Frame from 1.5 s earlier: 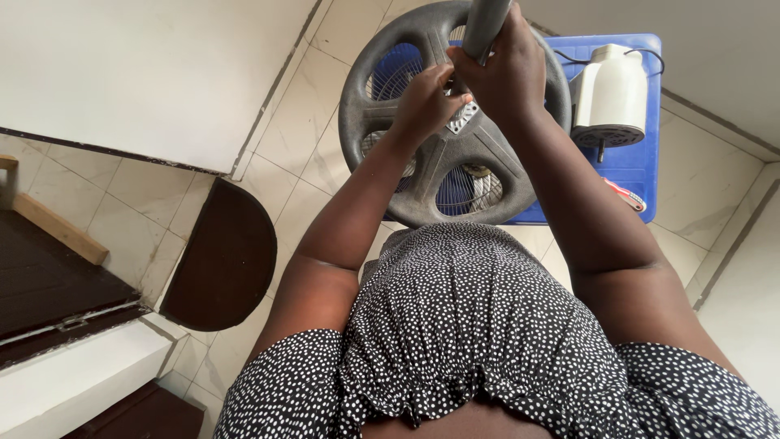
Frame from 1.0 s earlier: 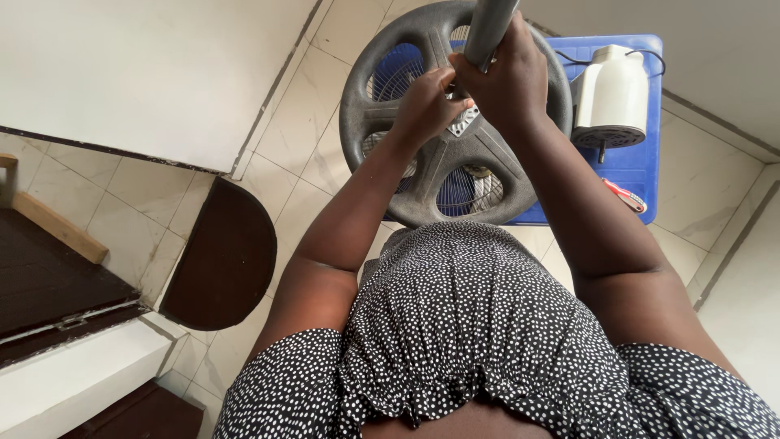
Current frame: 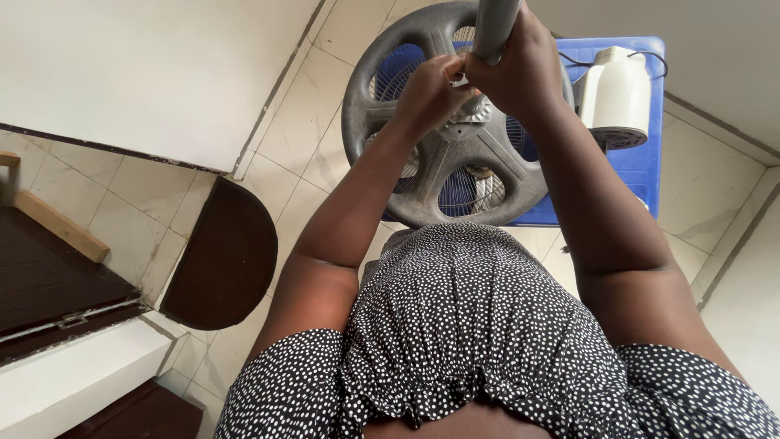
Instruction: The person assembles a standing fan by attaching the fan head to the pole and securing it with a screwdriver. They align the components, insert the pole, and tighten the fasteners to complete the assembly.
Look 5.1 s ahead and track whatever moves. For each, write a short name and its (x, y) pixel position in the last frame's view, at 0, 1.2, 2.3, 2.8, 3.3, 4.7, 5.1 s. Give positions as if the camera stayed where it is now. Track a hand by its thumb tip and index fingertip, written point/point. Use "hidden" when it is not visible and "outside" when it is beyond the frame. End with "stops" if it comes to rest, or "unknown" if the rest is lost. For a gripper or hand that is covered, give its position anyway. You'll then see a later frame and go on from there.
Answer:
left hand: (479, 91)/(474, 67) (483, 92)/(468, 70) (477, 92)/(467, 79) (477, 90)/(468, 79) (474, 89)/(466, 82) (478, 93)/(474, 77) (494, 87)/(482, 58)
right hand: (476, 59)/(494, 21) (471, 65)/(471, 41) (472, 71)/(474, 44) (473, 71)/(470, 50) (472, 69)/(471, 49) (474, 73)/(474, 46) (475, 71)/(477, 34)

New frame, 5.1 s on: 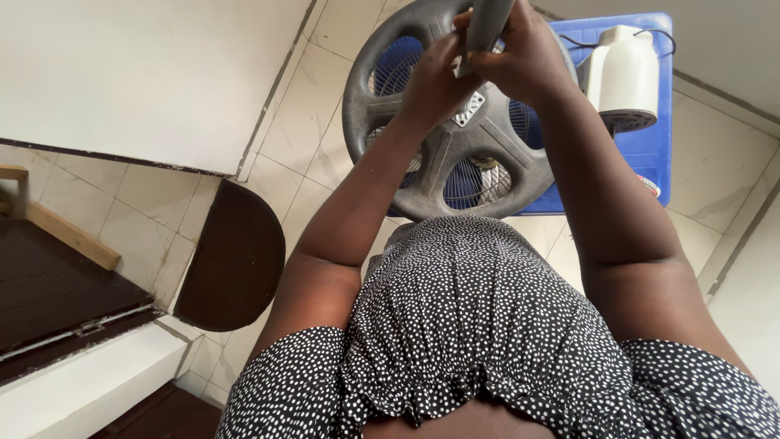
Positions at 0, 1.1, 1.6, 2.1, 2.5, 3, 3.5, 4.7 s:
gray fan pole with metal mounting plate: (485, 27) (485, 43) (471, 26) (477, 27) (480, 20) (487, 13) (483, 24) (489, 16)
left hand: (492, 72)/(479, 43) (490, 78)/(475, 27) (486, 72)/(474, 31) (489, 68)/(477, 29) (487, 71)/(479, 24) (487, 75)/(482, 29) (495, 73)/(475, 18) (492, 48)/outside
right hand: (471, 56)/(472, 18) (527, 103)/(541, 88) (491, 161)/(498, 134) (491, 158)/(499, 132) (455, 113)/(478, 69) (453, 87)/(461, 63) (447, 88)/(459, 60) (451, 75)/(450, 39)

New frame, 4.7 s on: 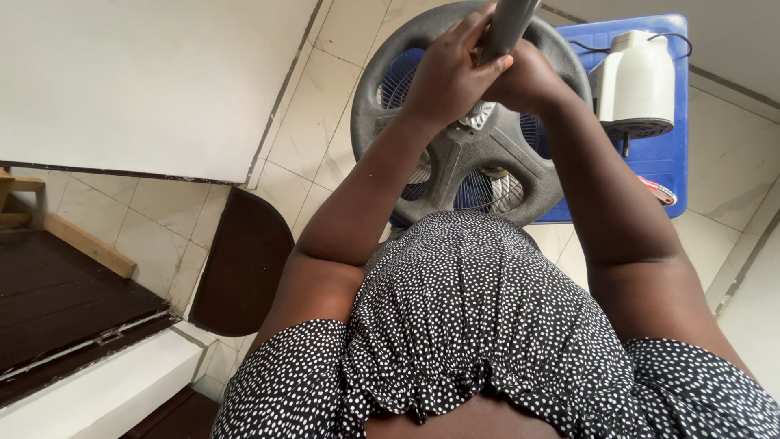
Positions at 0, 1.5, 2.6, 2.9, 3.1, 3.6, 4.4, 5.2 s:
left hand: (509, 62)/(493, 4) (503, 70)/(492, 12) (503, 70)/(493, 17) (504, 69)/(494, 15) (503, 71)/(493, 18) (502, 72)/(495, 20) (504, 92)/(484, 46) (504, 99)/(483, 39)
right hand: (467, 88)/(466, 52) (464, 96)/(465, 60) (465, 95)/(465, 62) (462, 95)/(464, 61) (462, 96)/(464, 62) (464, 98)/(464, 64) (471, 103)/(472, 74) (474, 108)/(482, 56)

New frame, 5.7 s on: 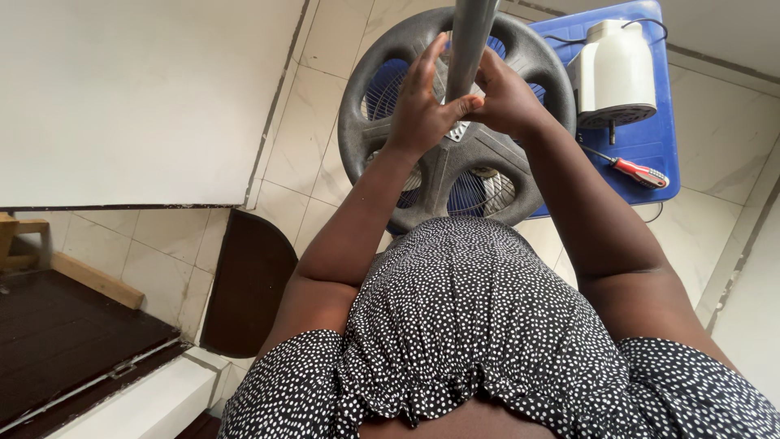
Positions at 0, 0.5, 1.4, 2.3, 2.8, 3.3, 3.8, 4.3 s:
gray fan pole with metal mounting plate: (468, 44) outside stops
left hand: (481, 107)/(440, 37) (474, 113)/(420, 45) (472, 129)/(401, 50) (538, 204)/(558, 161) (549, 211)/(579, 170) (562, 200)/(585, 154) (560, 199)/(575, 155) (562, 191)/(571, 157)
right hand: (446, 115)/(454, 47) (464, 117)/(483, 37) (474, 125)/(497, 42) (609, 125)/(619, 111) (576, 166)/(583, 150) (571, 161)/(568, 159) (567, 162)/(563, 161) (576, 165)/(589, 161)

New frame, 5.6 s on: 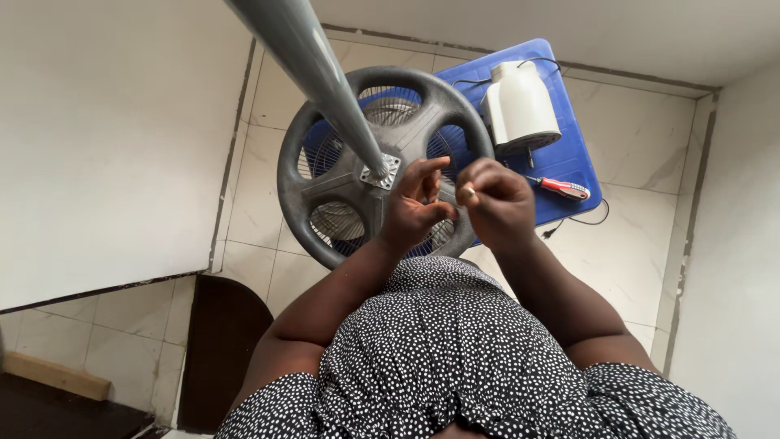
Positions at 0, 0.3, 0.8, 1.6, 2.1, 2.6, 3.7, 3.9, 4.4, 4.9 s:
gray fan pole with metal mounting plate: (319, 73) (319, 73) (319, 73) (319, 73) (319, 73) (319, 73) (368, 125) stops
small metal screw: (470, 190) (448, 188) (412, 189) (399, 205) (399, 199) (415, 176) (402, 181) (402, 183) hidden hidden
left hand: (453, 219)/(448, 160) (450, 214)/(438, 159) (415, 220)/(403, 171) (411, 210)/(408, 194) (406, 214)/(397, 181) (395, 188)/(322, 124) (408, 141)/(380, 104) stops
right hand: (468, 197)/(472, 196) (450, 196)/(450, 193) (420, 196)/(417, 192) (411, 205)/(406, 198) (409, 219)/(399, 205) (413, 184)/(413, 177) (405, 185)/(403, 180) (406, 186)/(401, 180) (402, 187)/(393, 184) (402, 191)/(400, 189)

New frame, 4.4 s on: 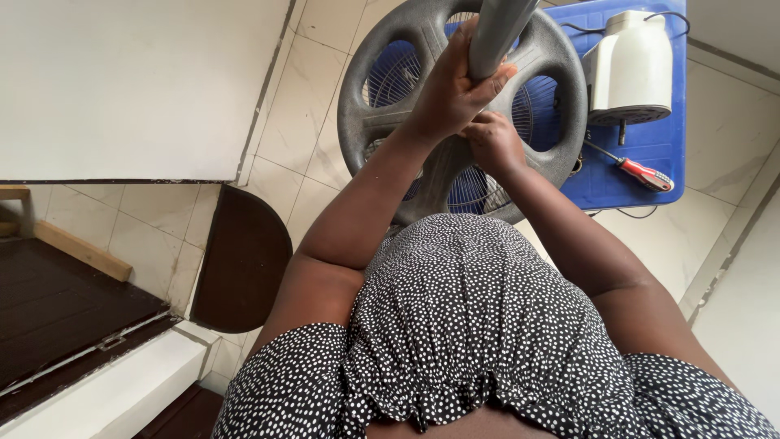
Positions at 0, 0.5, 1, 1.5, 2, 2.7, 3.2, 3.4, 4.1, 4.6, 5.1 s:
gray fan pole with metal mounting plate: (495, 37) (497, 39) (497, 39) (492, 1) stops
left hand: (510, 77)/(488, 19) (512, 77)/(493, 22) (509, 77)/(490, 21) (507, 93)/(456, 17) (494, 110)/(436, 39) (558, 202)/(588, 160) (560, 201)/(599, 162) (564, 198)/(597, 154) (567, 199)/(596, 155) stops
right hand: (466, 134)/(457, 128) (464, 138)/(462, 136) (471, 133)/(473, 121) (480, 137)/(494, 104) (491, 131)/(512, 95) (586, 147)/(598, 138) (592, 167)/(592, 158) (581, 166)/(578, 157) (581, 161)/(579, 156) (580, 164)/(584, 159) (618, 177)/(623, 160)

